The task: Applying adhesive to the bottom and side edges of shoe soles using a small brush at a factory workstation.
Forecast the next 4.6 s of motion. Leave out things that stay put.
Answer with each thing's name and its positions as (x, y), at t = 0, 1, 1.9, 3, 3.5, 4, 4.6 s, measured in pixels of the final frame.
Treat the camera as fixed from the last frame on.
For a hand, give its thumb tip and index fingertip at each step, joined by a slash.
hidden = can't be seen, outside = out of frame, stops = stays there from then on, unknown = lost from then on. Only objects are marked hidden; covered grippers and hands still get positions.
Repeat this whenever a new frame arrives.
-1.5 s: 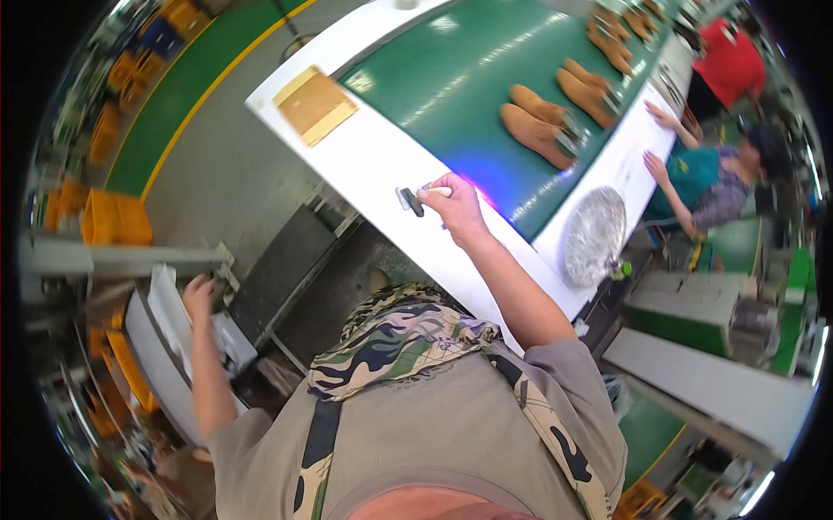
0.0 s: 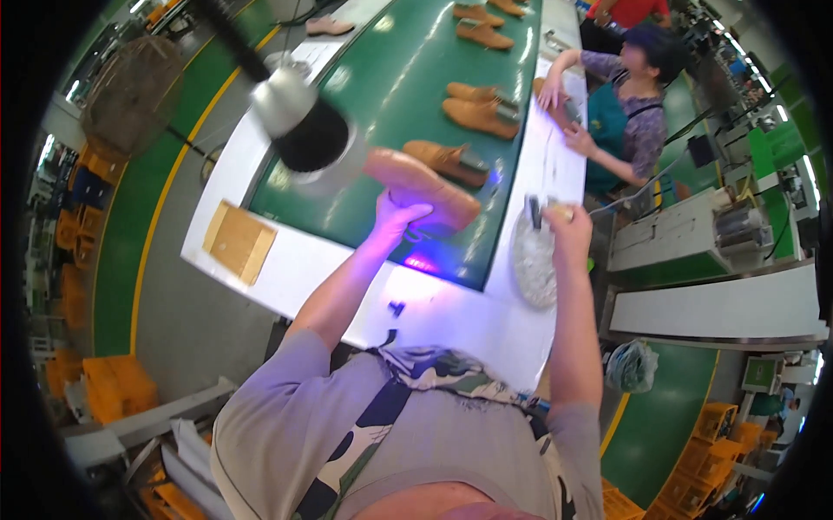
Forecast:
small adhesive brush: (543, 212) (381, 187) (383, 221) (405, 187) (385, 200) (379, 234) (378, 258)
tan suede shoe: (422, 190) (316, 329) (334, 295) (347, 285) (342, 289) (342, 290) (345, 296)
left hand: (423, 207)/(422, 187) (322, 285)/(322, 265) (327, 268)/(331, 241) (341, 306)/(353, 272) (335, 281)/(359, 255) (328, 273)/(354, 250) (326, 274)/(352, 258)
right hand: (543, 211)/(551, 207) (383, 183)/(390, 178) (388, 219)/(393, 209) (410, 184)/(418, 176) (390, 195)/(402, 189) (382, 233)/(394, 225) (382, 253)/(390, 244)

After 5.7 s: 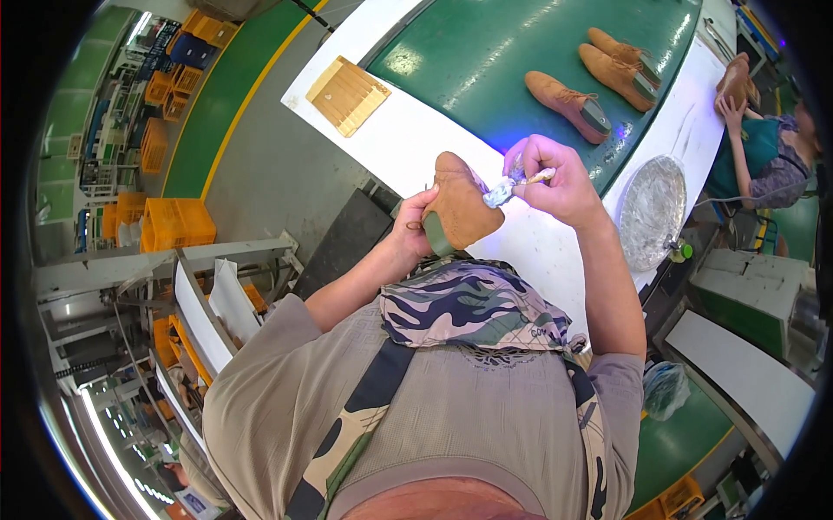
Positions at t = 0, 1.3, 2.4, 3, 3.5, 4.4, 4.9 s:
small adhesive brush: (513, 187) (446, 142) (656, 234) (656, 217) (659, 215) (652, 213) (649, 227)
tan suede shoe: (459, 205) (227, 271) hidden hidden hidden hidden hidden
tan suede shoe: (568, 105) (568, 105) (568, 105) (571, 119) (570, 123) (566, 131) (559, 139)
left hand: (436, 186)/(460, 185) (213, 289)/(215, 263) (477, 132)/(469, 140) (556, 114)/(557, 126) (545, 131)/(537, 131) (540, 139)/(533, 137) (531, 147)/(530, 144)
right hand: (519, 191)/(536, 178) (450, 138)/(454, 136) (652, 235)/(657, 235) (653, 220)/(656, 221) (657, 215)/(659, 217) (650, 216)/(652, 217) (650, 232)/(652, 234)

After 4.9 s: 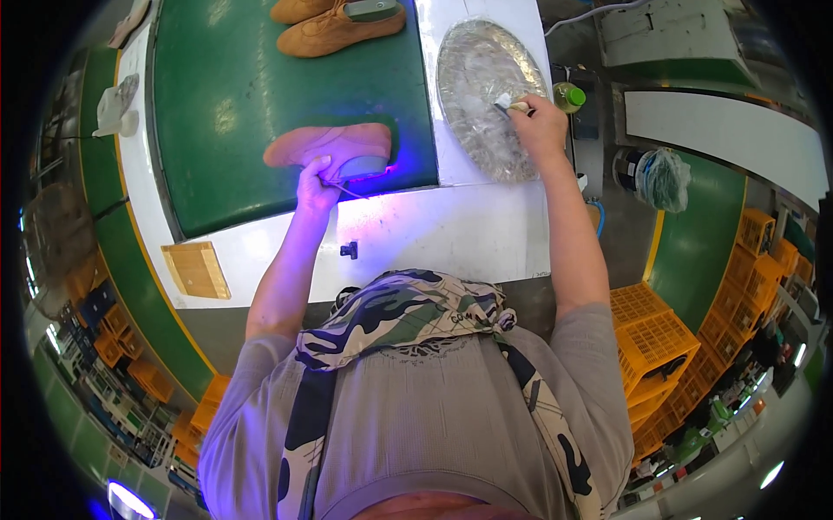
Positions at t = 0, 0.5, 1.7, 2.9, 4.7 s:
small adhesive brush: (510, 105) (525, 118) (524, 112) (227, 236) (191, 275)
tan suede shoe: (331, 148) (334, 168) (302, 233) (274, 449) (252, 369)
left hand: (330, 156)/(328, 150) (310, 177)/(320, 146) (334, 217)/(315, 169) (276, 342)/(240, 355) (278, 327)/(261, 290)
right hand: (516, 111)/(521, 108) (524, 123)/(528, 123) (526, 116)/(531, 111) (224, 237)/(224, 216) (186, 280)/(181, 253)

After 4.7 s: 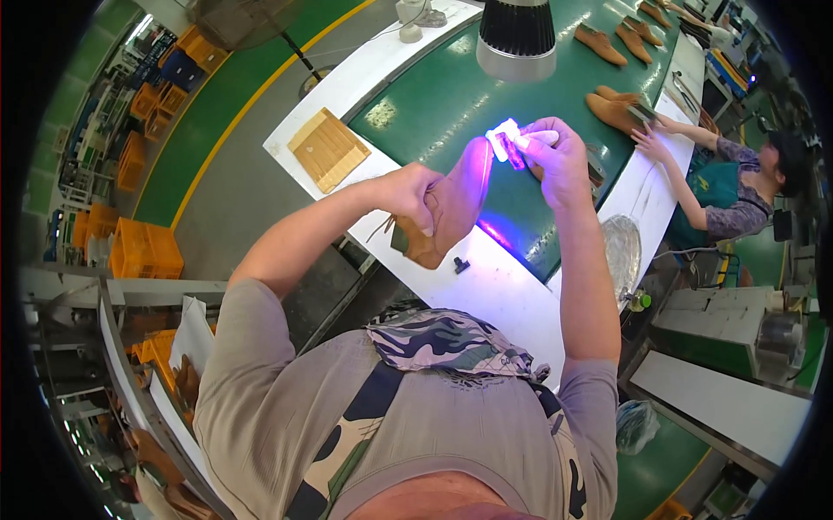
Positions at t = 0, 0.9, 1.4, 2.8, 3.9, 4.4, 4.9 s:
small adhesive brush: (517, 142) (477, 166) (466, 190) (491, 276) (353, 242) (322, 265) (478, 271)
tan suede shoe: (446, 211) (424, 228) (421, 231) (427, 280) (206, 329) (82, 357) hidden
left hand: (429, 229)/(446, 203) (417, 210)/(442, 208) (413, 204)/(443, 203) (400, 263)/(423, 249) (204, 341)/(195, 308) (56, 351)/(49, 346) (181, 202)/(184, 196)
right hand: (522, 139)/(527, 132) (481, 163)/(488, 156) (470, 186)/(478, 178) (501, 278)/(513, 268) (354, 243)/(360, 232) (323, 267)/(327, 255) (473, 268)/(480, 264)

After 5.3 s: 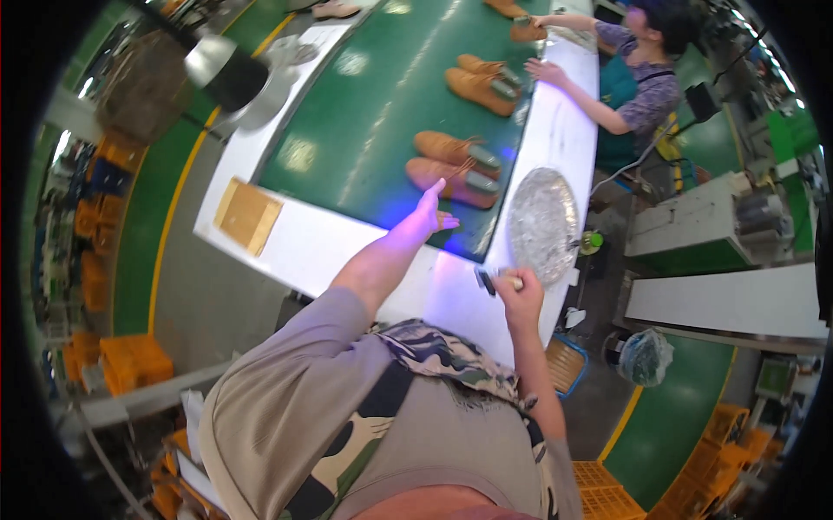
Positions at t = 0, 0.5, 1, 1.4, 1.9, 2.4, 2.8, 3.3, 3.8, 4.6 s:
small adhesive brush: (496, 281) (548, 279) (488, 141) (393, 116) (369, 148) (364, 156) (363, 156) (370, 140) (370, 129) (359, 165)
tan suede shoe: (450, 182) (449, 206) (360, 185) (292, 221) (290, 225) (300, 210) (314, 204) (318, 216) (311, 233) (307, 239)
left hand: (446, 178)/(443, 207) (461, 211)/(459, 209) (369, 175)/(372, 150) (316, 199)/(310, 174) (305, 202)/(302, 176) (305, 200)/(304, 168) (322, 207)/(321, 171) (318, 245)/(326, 212) (316, 256)/(327, 233) (309, 233)/(340, 217)
right hand: (496, 280)/(505, 279) (549, 275)/(554, 280) (490, 137)/(500, 137) (394, 109)/(408, 106) (374, 142)/(381, 134) (367, 150)/(374, 142) (362, 151)/(373, 144) (375, 137)/(379, 128) (373, 127)/(384, 120) (363, 162)/(370, 153)

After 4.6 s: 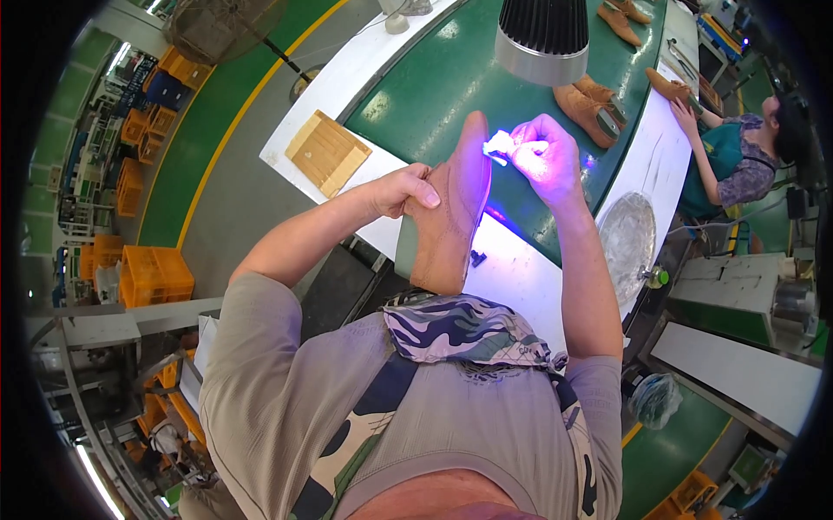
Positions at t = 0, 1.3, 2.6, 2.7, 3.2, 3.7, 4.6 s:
small adhesive brush: (508, 148) (493, 223) (481, 274) (465, 271) (400, 226) (373, 258) (634, 278)
tan suede shoe: (450, 211) (444, 217) (432, 287) (421, 285) (257, 352) (259, 487) hidden
tan suede shoe: (538, 175) (538, 175) (538, 175) (538, 175) (538, 175) (538, 175) (527, 205)
left hand: (435, 201)/(463, 192) (427, 196)/(448, 194) (404, 287)/(433, 261) (398, 287)/(422, 259) (245, 371)/(244, 343) (236, 460)/(237, 459) (541, 190)/(535, 201)
right hand: (513, 147)/(523, 140) (499, 222)/(511, 212) (496, 275)/(510, 271) (482, 264)/(495, 259) (406, 227)/(414, 220) (373, 256)/(374, 248) (633, 282)/(636, 281)

